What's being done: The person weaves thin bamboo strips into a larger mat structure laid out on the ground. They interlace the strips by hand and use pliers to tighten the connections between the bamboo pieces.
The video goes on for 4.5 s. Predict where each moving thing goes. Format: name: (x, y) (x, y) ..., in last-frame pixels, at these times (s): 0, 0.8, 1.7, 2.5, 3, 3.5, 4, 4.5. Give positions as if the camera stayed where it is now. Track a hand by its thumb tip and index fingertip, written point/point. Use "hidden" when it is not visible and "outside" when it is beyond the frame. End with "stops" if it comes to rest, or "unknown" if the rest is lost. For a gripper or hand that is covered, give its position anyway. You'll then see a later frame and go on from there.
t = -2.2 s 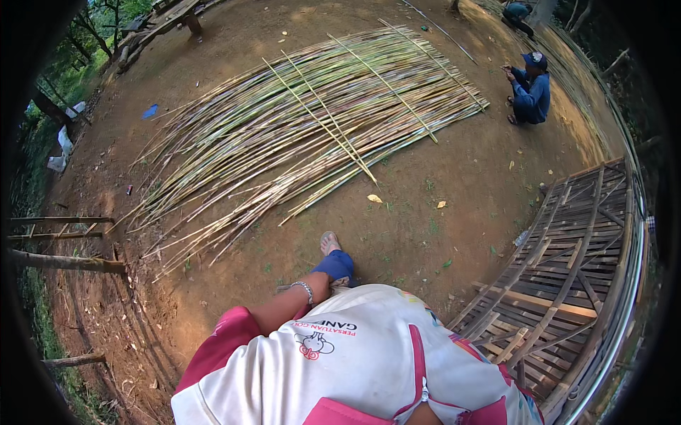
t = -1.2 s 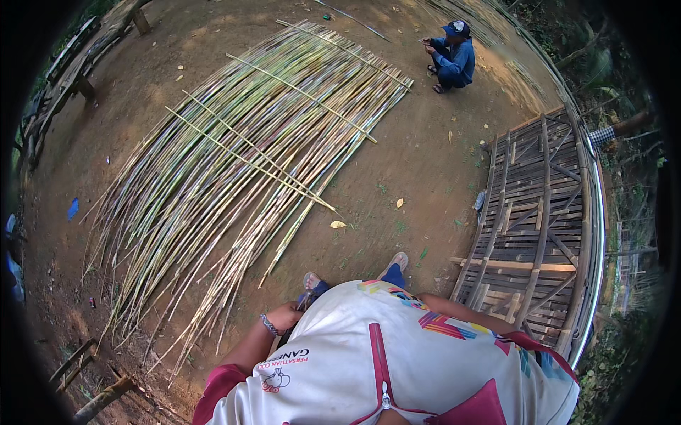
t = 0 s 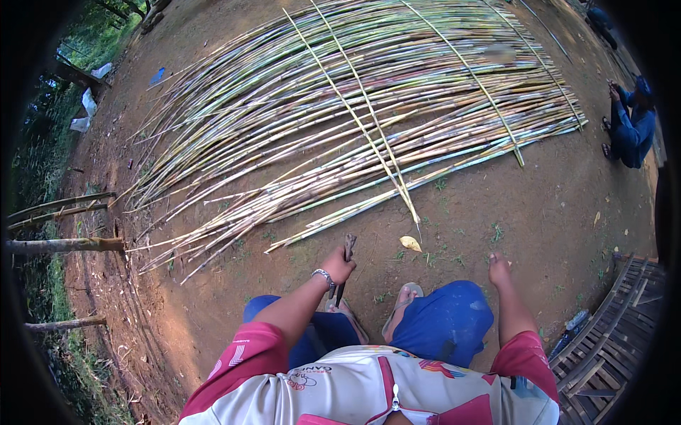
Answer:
dark metal pliers: (344, 268) (363, 282) (368, 286) stops
thin bamboo strip with tapered end: (369, 106) (365, 110) (353, 112) (350, 122) (350, 124) (347, 133) stops
thin yellow-green bamboo strip: (351, 112) (351, 112) (317, 115) (331, 121) (333, 120) (330, 128) stops
left hand: (355, 263)/(349, 257) (370, 283)/(361, 277) (349, 222)/(353, 218) (364, 237)/(365, 237) (371, 246)/(373, 244) stops
right hand: (494, 255)/(494, 255) (395, 209)/(401, 207) (376, 236)/(371, 233) (371, 254)/(372, 244) (369, 253)/(374, 247) (366, 252)/(371, 248) stops

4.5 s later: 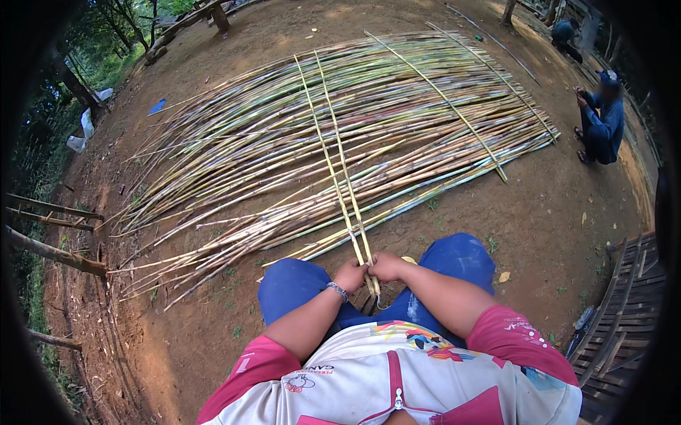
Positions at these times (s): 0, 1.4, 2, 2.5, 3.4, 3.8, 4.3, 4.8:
left hand: (368, 264)/(370, 266) (371, 263)/(371, 266) (373, 262)/(373, 264) (367, 262)/(371, 262) (368, 260)/(371, 260) (368, 260)/(371, 261) (369, 258)/(362, 260) (367, 258)/(355, 262)
right hand: (366, 272)/(369, 271) (367, 269)/(374, 265) (372, 267)/(377, 264) (372, 257)/(372, 261) (368, 262)/(379, 256) (369, 262)/(379, 256) (367, 261)/(379, 257) (363, 261)/(378, 257)

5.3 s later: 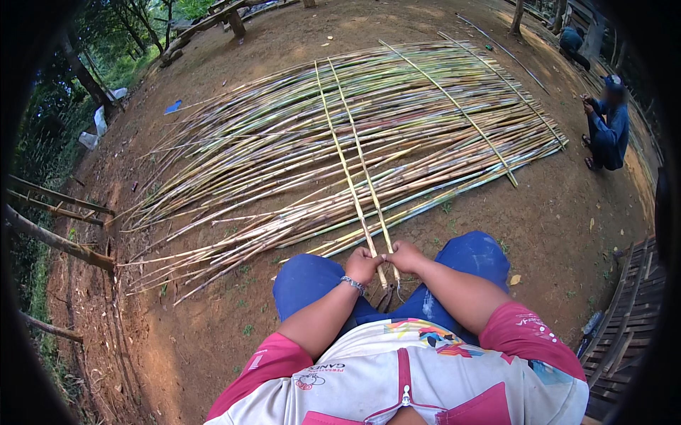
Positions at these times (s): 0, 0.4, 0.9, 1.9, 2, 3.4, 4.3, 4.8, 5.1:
thin bamboo strip with tapered end: (362, 159) (357, 160) (354, 163) (364, 172) (363, 172) (467, 187) (412, 267) (435, 295) (439, 300)
thin yellow-green bamboo strip: (344, 165) (350, 160) (347, 159) (628, 232) (628, 242) (547, 299) stops
left hand: (384, 256)/(372, 259) (387, 248)/(388, 250) (373, 241)/(386, 252) (378, 246)/(377, 252) (377, 246)/(377, 252) (474, 243)/(469, 248) (438, 279)/(438, 286) (441, 284)/(434, 295) (384, 242)/(380, 256)
right hand: (381, 258)/(394, 254) (383, 262)/(384, 262) (378, 257)/(378, 250) (554, 287)/(544, 293) (549, 296)/(540, 302) (499, 265)/(501, 261) (457, 323)/(454, 328) (452, 342)/(449, 351) (440, 327)/(436, 338)

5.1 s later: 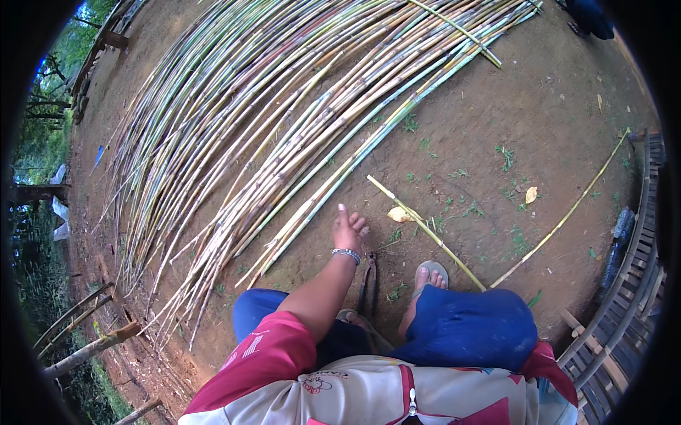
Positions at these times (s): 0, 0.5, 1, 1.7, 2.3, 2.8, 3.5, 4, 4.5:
thin bamboo strip with tapered end: (442, 244) (428, 240) (418, 212) (382, 189) (368, 180) (355, 180) (356, 178) (356, 173) (361, 170)
left hand: (342, 206)/(349, 215) (289, 194)/(301, 208) (295, 198)/(305, 210) (324, 201)/(327, 209) (400, 204)/(396, 207) (383, 210)/(383, 213) (395, 211)/(391, 217) (412, 224)/(405, 225) (406, 249)/(400, 238)
right hand: (451, 281)/(450, 291) (470, 271)/(471, 282) (461, 259)/(462, 270) (414, 220)/(419, 233) (451, 271)/(455, 273) (420, 259)/(421, 272) (430, 268)/(430, 280) (433, 270)/(433, 281) (430, 265)/(431, 273)

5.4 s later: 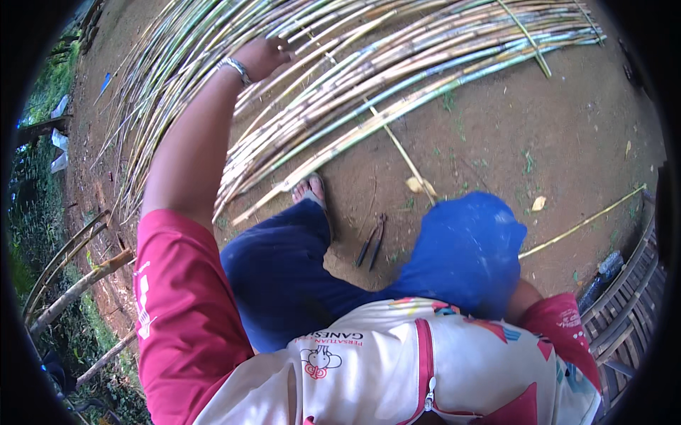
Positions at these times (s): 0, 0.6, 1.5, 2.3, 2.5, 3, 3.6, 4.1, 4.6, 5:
thin bamboo strip with tapered end: (392, 138) (391, 123) (386, 127) (367, 98) (368, 97) (367, 106) (352, 92) (336, 80) (338, 102) (333, 100)
left hand: (292, 58)/(282, 48) (280, 36)/(277, 31) (291, 30)/(279, 23) (292, 35)/(276, 32) (295, 38)/(278, 32) (314, 41)/(292, 31) (325, 87)/(306, 80) (326, 91)/(312, 91) (326, 90)/(310, 92) (327, 90)/(308, 97)
right hand: (444, 245)/(449, 248) (464, 265)/(472, 267) (453, 254)/(462, 260) (441, 223)/(443, 235) (442, 224)/(443, 239) (439, 217)/(440, 229) (441, 214)/(442, 223) (412, 187)/(414, 198) (411, 227)/(408, 241) (404, 219)/(403, 231)

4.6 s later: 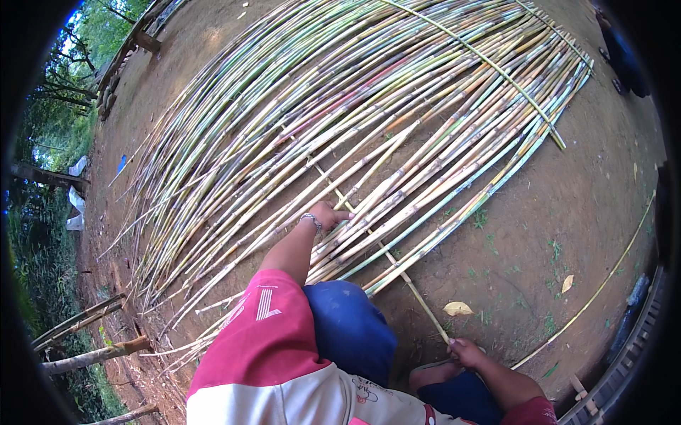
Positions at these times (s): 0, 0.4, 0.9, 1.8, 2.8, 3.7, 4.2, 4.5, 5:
thin bamboo strip with tapered end: (364, 223) (359, 221) (344, 208) (358, 226) (365, 237) (369, 229) (360, 230) (354, 227) (379, 250)
left hand: (353, 217)/(335, 217) (354, 217)/(334, 223) (351, 216)/(333, 213) (345, 192)/(336, 204) (336, 197)/(330, 205) (319, 249)/(315, 249) (255, 416)/(253, 411) (228, 410)/(231, 405) (167, 390)/(167, 381)
right hand: (449, 340)/(447, 353) (442, 335)/(441, 344) (428, 317)/(429, 327) (449, 343)/(450, 358) (428, 327)/(428, 343) (451, 344)/(460, 335) (468, 398)/(469, 391) outside/(471, 420) (556, 370)/(552, 366)

